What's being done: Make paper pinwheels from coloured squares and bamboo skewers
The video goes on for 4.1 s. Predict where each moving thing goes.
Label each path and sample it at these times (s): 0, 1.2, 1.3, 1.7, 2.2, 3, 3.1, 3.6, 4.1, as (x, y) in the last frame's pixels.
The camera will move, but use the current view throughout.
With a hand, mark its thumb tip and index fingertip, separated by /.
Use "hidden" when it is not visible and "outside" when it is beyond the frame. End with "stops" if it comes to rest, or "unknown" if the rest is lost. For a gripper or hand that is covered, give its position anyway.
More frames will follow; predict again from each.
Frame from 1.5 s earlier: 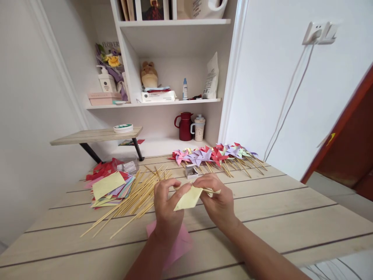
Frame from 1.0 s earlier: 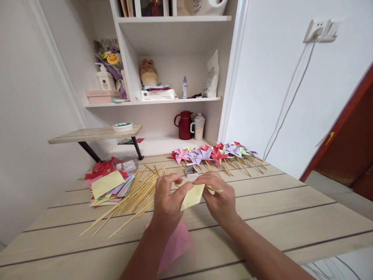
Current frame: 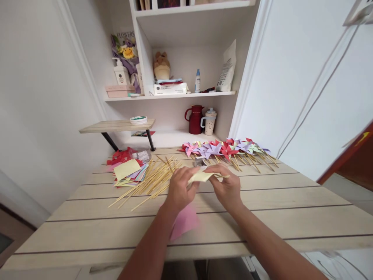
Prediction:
yellow paper pinwheel: (203, 177) (219, 162) (218, 162) (218, 164) (217, 164) (212, 166) (211, 166) (223, 156) (229, 152)
bamboo skewer: hidden hidden hidden hidden hidden hidden hidden (200, 178) (217, 178)
left hand: (197, 179)/(200, 169) (164, 186)/(168, 186) (163, 185)/(167, 186) (154, 185)/(157, 179) (152, 187)/(151, 187) (149, 183)/(151, 187) (149, 182)/(152, 185) (187, 183)/(189, 187) (207, 191)/(213, 181)
right hand: (209, 173)/(207, 173) (215, 164)/(216, 163) (215, 164)/(216, 163) (213, 165)/(214, 165) (212, 166)/(214, 165) (209, 168)/(211, 167) (208, 168)/(211, 167) (218, 158)/(221, 161) (224, 155)/(226, 159)

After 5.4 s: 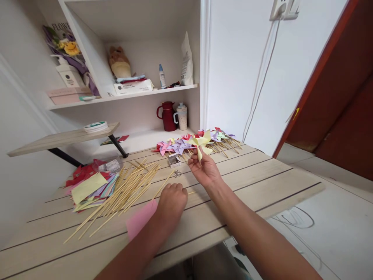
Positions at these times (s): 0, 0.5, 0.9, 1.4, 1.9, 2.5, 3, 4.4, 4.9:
yellow paper pinwheel: (200, 143) (200, 144) (194, 147) (197, 146) (192, 148) (187, 152) (183, 153) (194, 148) (200, 146)
bamboo skewer: (186, 194) (195, 211) hidden hidden hidden hidden hidden hidden hidden
bamboo skewer: hidden hidden hidden hidden hidden hidden hidden (157, 172) (180, 183)
left hand: (178, 197)/(184, 201) (176, 180)/(175, 187) (175, 176)/(176, 179) (166, 175)/(167, 176) (157, 173)/(161, 172) (151, 179)/(151, 179) (140, 180)/(142, 180) (155, 172)/(158, 173) (176, 185)/(178, 191)
right hand: (197, 147)/(198, 149) (196, 148)/(199, 150) (192, 151)/(195, 153) (194, 150)/(196, 151) (190, 151)/(192, 154) (184, 156)/(189, 158) (181, 159)/(186, 160) (190, 151)/(193, 153) (197, 148)/(198, 152)

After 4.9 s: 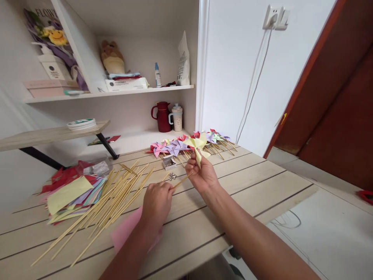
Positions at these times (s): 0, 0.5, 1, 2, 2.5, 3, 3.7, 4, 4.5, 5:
yellow paper pinwheel: (198, 146) (191, 148) (190, 153) (175, 194) (176, 192) (176, 191) (174, 193) (169, 215) (174, 195) (176, 197)
bamboo skewer: (176, 186) (180, 184) (155, 172) (163, 179) (155, 180) (164, 183) (164, 183) (137, 171) (155, 180) (161, 184)
left hand: (172, 189)/(173, 195) (178, 187)/(182, 191) (159, 172)/(162, 167) (163, 181)/(168, 183) (152, 182)/(161, 181) (160, 186)/(168, 185) (158, 189)/(165, 183) (137, 177)/(143, 173) (153, 184)/(158, 180) (156, 188)/(162, 182)
right hand: (195, 149)/(196, 152) (187, 152)/(189, 156) (187, 155)/(188, 154) (174, 185)/(172, 186) (175, 181)/(174, 182) (175, 182)/(174, 183) (173, 189)/(171, 189) (168, 202)/(167, 206) (177, 186)/(174, 187) (176, 188)/(174, 188)

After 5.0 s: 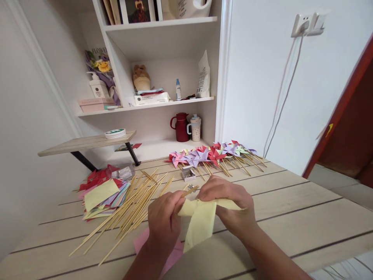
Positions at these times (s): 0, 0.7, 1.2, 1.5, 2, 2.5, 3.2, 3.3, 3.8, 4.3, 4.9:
yellow paper pinwheel: (202, 212) (204, 214) (202, 211) (202, 210) (204, 212) (208, 208) (205, 202) (205, 201) (208, 217) (211, 219) (199, 207)
bamboo skewer: (185, 195) (192, 199) (192, 198) (192, 199) (192, 201) (193, 201) (191, 199) (192, 201) (194, 208) (195, 208) hidden
left hand: (180, 199)/(186, 194) (182, 206)/(192, 199) (183, 210)/(190, 198) (182, 209)/(190, 198) (182, 212)/(190, 194) (183, 212)/(190, 193) (184, 207)/(189, 201) (185, 208)/(189, 201) (185, 218)/(188, 201) (179, 217)/(192, 200) (180, 210)/(187, 200)
right hand: (202, 202)/(201, 202) (201, 202)/(201, 202) (202, 200)/(201, 202) (202, 200)/(201, 203) (203, 201)/(202, 203) (204, 202)/(205, 202) (203, 199)/(204, 198) (203, 199)/(206, 200) (207, 207)/(213, 191) (216, 215)/(207, 210) (204, 215)/(205, 202)

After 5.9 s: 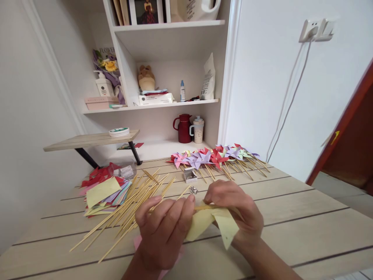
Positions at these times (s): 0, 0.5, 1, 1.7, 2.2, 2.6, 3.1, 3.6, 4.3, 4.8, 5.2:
yellow paper pinwheel: (213, 219) (214, 220) (216, 220) (195, 201) (234, 248) (234, 248) (216, 215) (215, 217) (212, 208) (199, 190) (211, 201)
bamboo skewer: (196, 208) (197, 208) (197, 208) (199, 235) (200, 255) (204, 254) (199, 224) (200, 225) (193, 216) (180, 200) (190, 205)
left hand: (187, 211)/(194, 200) (186, 212)/(193, 200) (185, 215)/(194, 201) (191, 203)/(194, 210) (201, 219)/(203, 221) (216, 246)/(204, 232) (196, 234)/(196, 237) (202, 229)/(199, 229) (194, 224)/(195, 211) (188, 210)/(194, 210) (179, 213)/(188, 207)
right hand: (208, 215)/(216, 204) (210, 212)/(211, 210) (211, 212)/(213, 209) (205, 206)/(208, 188) (238, 174)/(226, 166) (242, 167)/(229, 166) (228, 190)/(227, 196) (209, 201)/(208, 201) (202, 200)/(205, 200) (214, 157)/(208, 155) (222, 164)/(213, 165)

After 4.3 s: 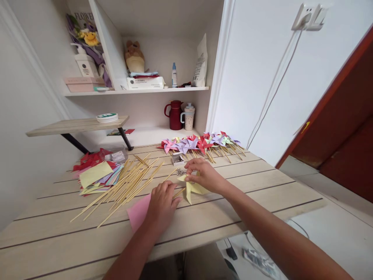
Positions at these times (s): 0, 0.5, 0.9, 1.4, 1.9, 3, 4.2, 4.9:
yellow paper pinwheel: (193, 185) (182, 171) (191, 179) (190, 178) (186, 174) (189, 178) (193, 197) (190, 196)
bamboo skewer: (178, 192) (167, 180) (174, 183) (173, 184) (170, 181) (172, 187) (175, 198) (174, 196)
left hand: (177, 197)/(179, 188) (172, 187)/(177, 186) (164, 188)/(171, 183) (164, 189)/(170, 184) (162, 188)/(168, 181) (169, 190)/(175, 187) (163, 204)/(173, 195) (161, 201)/(172, 194)
right hand: (185, 179)/(187, 178) (196, 143)/(192, 142) (203, 149)/(196, 150) (202, 150)/(196, 155) (201, 154)/(194, 156) (182, 182)/(182, 165) (191, 194)/(197, 183) (194, 191)/(194, 188)

